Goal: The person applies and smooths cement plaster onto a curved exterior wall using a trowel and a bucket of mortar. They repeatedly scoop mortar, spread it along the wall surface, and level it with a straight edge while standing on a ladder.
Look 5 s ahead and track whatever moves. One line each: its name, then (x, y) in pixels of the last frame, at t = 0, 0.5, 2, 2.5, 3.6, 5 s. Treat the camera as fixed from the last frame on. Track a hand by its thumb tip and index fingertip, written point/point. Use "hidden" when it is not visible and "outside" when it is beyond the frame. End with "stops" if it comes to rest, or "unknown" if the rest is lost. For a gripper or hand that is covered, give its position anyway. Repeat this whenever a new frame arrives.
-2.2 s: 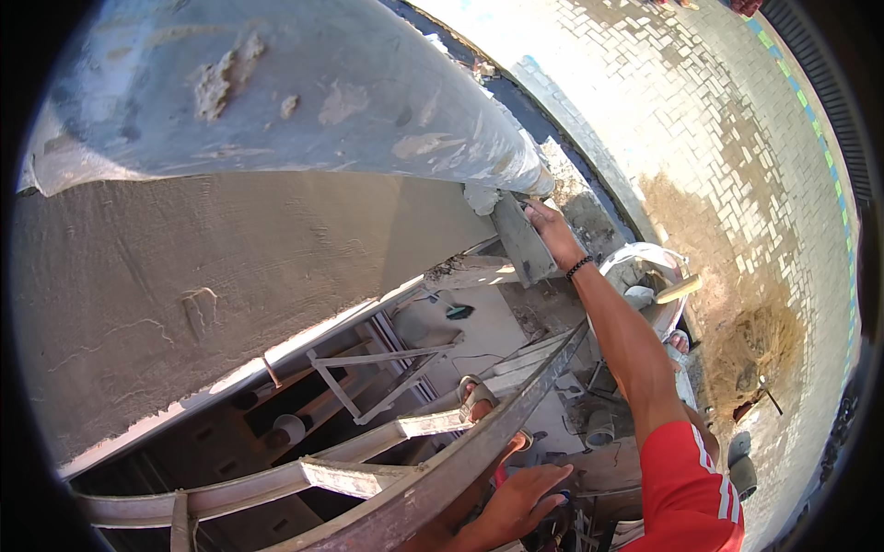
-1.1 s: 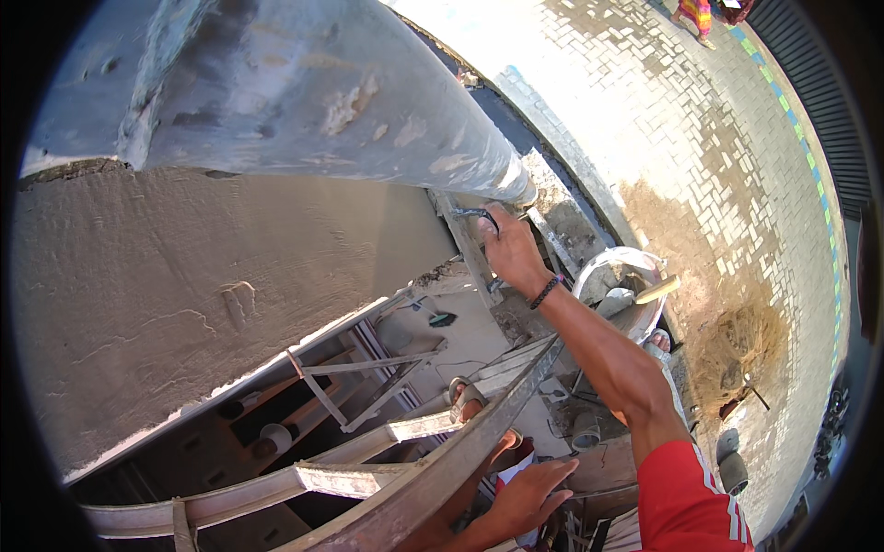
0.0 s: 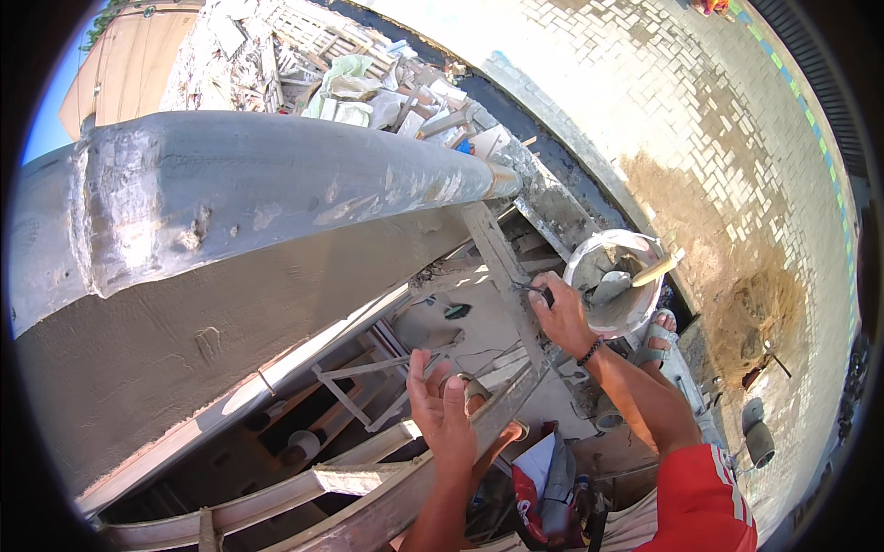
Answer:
long steel finishing trowel: (507, 280) (474, 261) (408, 272) (477, 275) (353, 298) (327, 322)
left hand: (455, 379)/(418, 353) (432, 313)/(376, 299) (427, 330)/(391, 290) (394, 347)/(360, 311) (403, 345)/(377, 304) (265, 372)/(318, 338)
right hand: (533, 298)/(534, 285) (471, 231)/(467, 229) (401, 228)/(400, 220) (490, 255)/(486, 264) (348, 235)/(358, 240) (330, 262)/(352, 294)

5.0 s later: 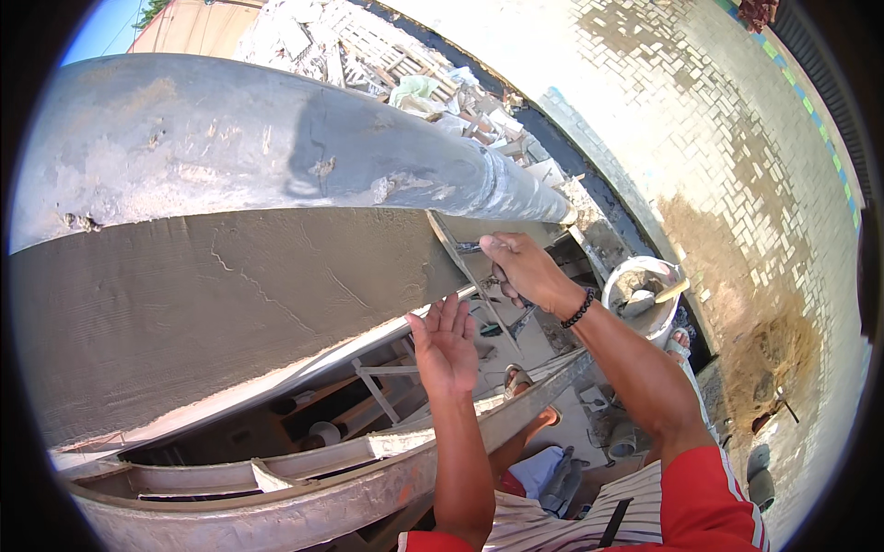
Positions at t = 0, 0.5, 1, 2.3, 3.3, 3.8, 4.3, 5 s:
long steel finishing trowel: (472, 279) (367, 408) (557, 294) (460, 331) (536, 269) (536, 321) (557, 265) (518, 278)
left hand: (404, 316)/(444, 298) (401, 315)/(439, 295) (397, 319)/(438, 300) (389, 322)/(431, 301) (379, 331)/(425, 307) (416, 343)/(440, 322) (534, 421)/(523, 395) (553, 421)/(547, 393)
right hand: (485, 240)/(491, 264) (456, 406)/(431, 380) (575, 279)/(572, 296) (520, 315)/(498, 306) (538, 239)/(541, 256) (572, 312)/(551, 319) (566, 243)/(564, 254) (546, 271)/(536, 270)

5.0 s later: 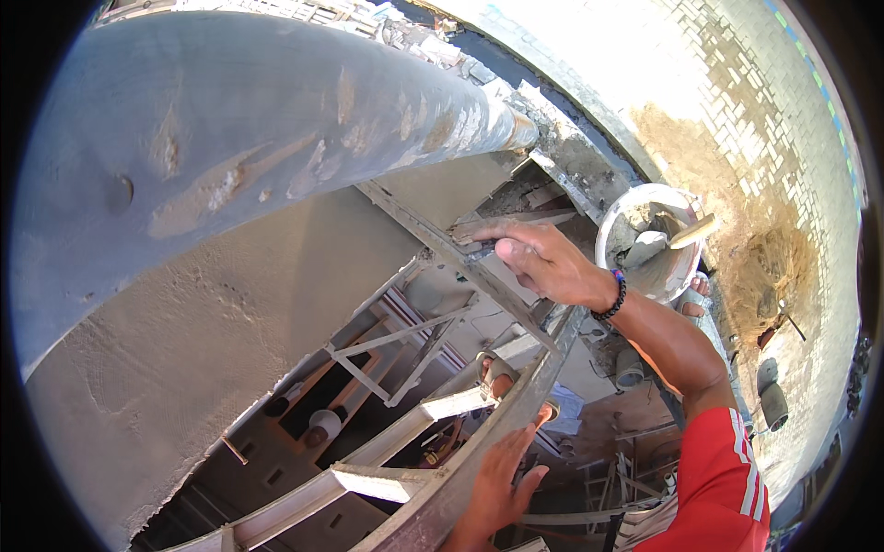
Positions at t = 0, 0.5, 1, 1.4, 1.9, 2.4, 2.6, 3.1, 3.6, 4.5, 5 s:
long steel finishing trowel: (456, 259) (513, 194) (459, 213) (433, 357) (513, 194) (423, 273) (412, 339) (478, 212) (470, 271) (414, 253) (439, 345)
left hand: (544, 469)/(531, 431) (547, 470)/(533, 429) (562, 472)/(552, 428) (559, 459)/(548, 421) (561, 463)/(549, 422) (572, 458)/(567, 419) (569, 454)/(564, 416) (568, 456)/(560, 418) (568, 455)/(564, 413) (579, 446)/(570, 408) (572, 431)/(562, 396)
right hand: (501, 243)/(487, 237) (520, 165)/(528, 186) (465, 177)/(467, 187) (527, 336)/(499, 311) (512, 158)/(520, 179) (442, 238)/(431, 230) (494, 315)/(465, 303) (481, 163)/(481, 181) (510, 251)/(495, 250) (415, 204)/(425, 210) (497, 350)/(479, 316)

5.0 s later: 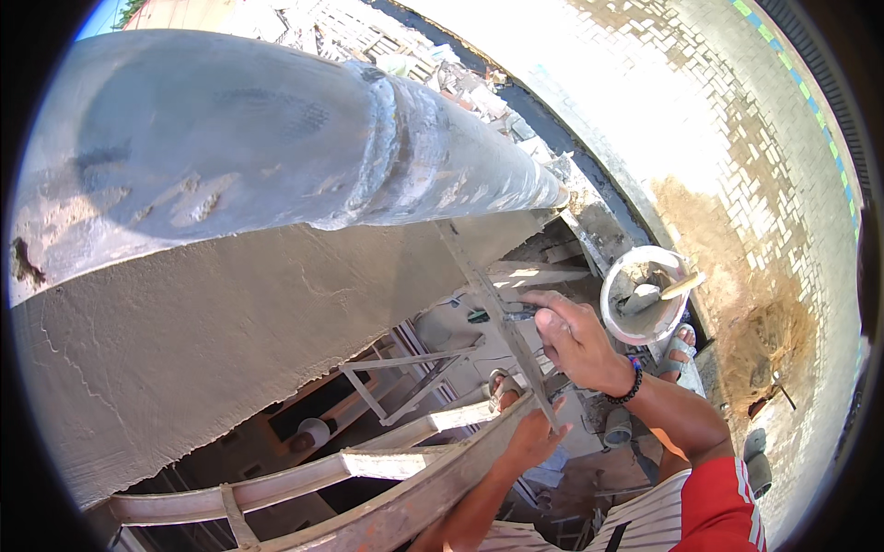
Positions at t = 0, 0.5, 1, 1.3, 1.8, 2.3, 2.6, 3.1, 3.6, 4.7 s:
long steel finishing trowel: (500, 317) (493, 273) (291, 391) (477, 343) (393, 310) hidden (455, 471) (565, 304) (545, 259) (537, 329)
left hand: (568, 428)/(562, 400) (490, 427)/(451, 391) (337, 483)/(262, 455) (275, 460)/(208, 454) (266, 419)/(177, 442) (279, 387)/(185, 428) (304, 372)/(184, 425) (306, 369)/(166, 443) (249, 392)/(135, 456) (205, 406)/(124, 463)
right hand: (538, 318)/(524, 306) (493, 221)/(498, 245) (380, 409)/(371, 358) (520, 337)/(502, 335) (408, 248)/(426, 283) unknown

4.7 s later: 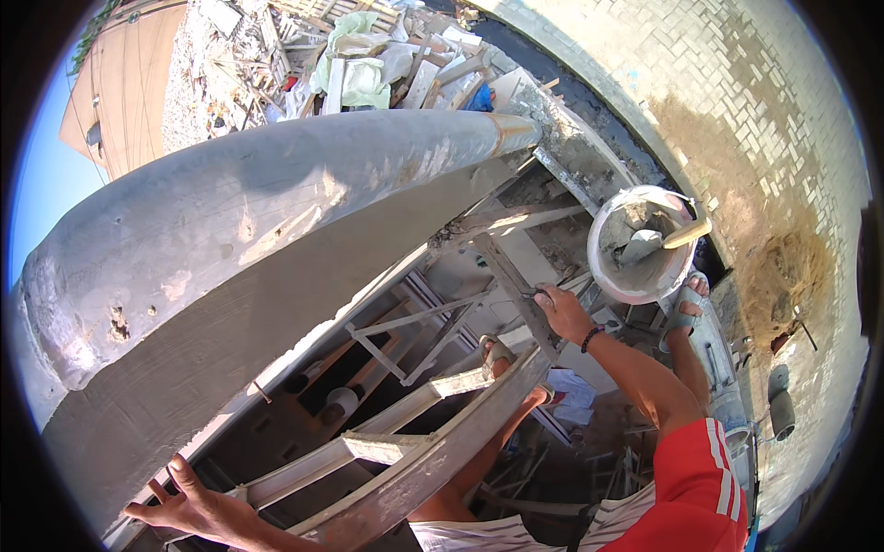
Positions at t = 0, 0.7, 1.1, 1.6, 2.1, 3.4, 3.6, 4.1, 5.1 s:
long steel finishing trowel: (518, 293) (508, 220) (527, 263) (531, 197) (526, 183) (526, 179) (521, 179) (493, 198) (524, 180)
left hand: (161, 452)/(132, 502) (158, 454)/(128, 507) (273, 522)/(215, 505) (355, 539)/(323, 527) (345, 514)/(313, 507) (340, 494)/(313, 489) (341, 492)/(315, 488) (343, 493)/(317, 489) (336, 491)/(313, 488)
right hand: (539, 288)/(540, 279) (519, 198)/(524, 216) (553, 245)/(536, 256) (540, 177)/(540, 191) (528, 160)/(527, 165) (526, 154)/(525, 163) (521, 154)/(522, 165) (497, 172)/(495, 171) (522, 154)/(526, 168)

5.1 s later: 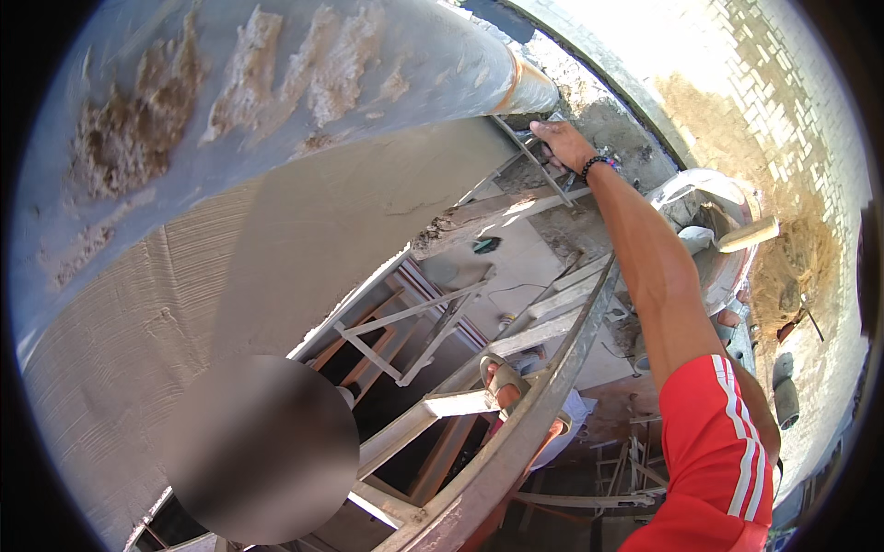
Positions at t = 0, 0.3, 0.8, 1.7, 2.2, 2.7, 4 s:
long steel finishing trowel: (532, 159) (526, 158) (492, 196) (530, 171) (477, 192) (537, 183) (383, 291)
right hand: (530, 124)/(534, 143) (519, 121)/(530, 145) (481, 148)/(488, 155) (530, 125)/(539, 152) (470, 147)/(480, 144) (549, 152)/(558, 178) (432, 255)/(432, 238)

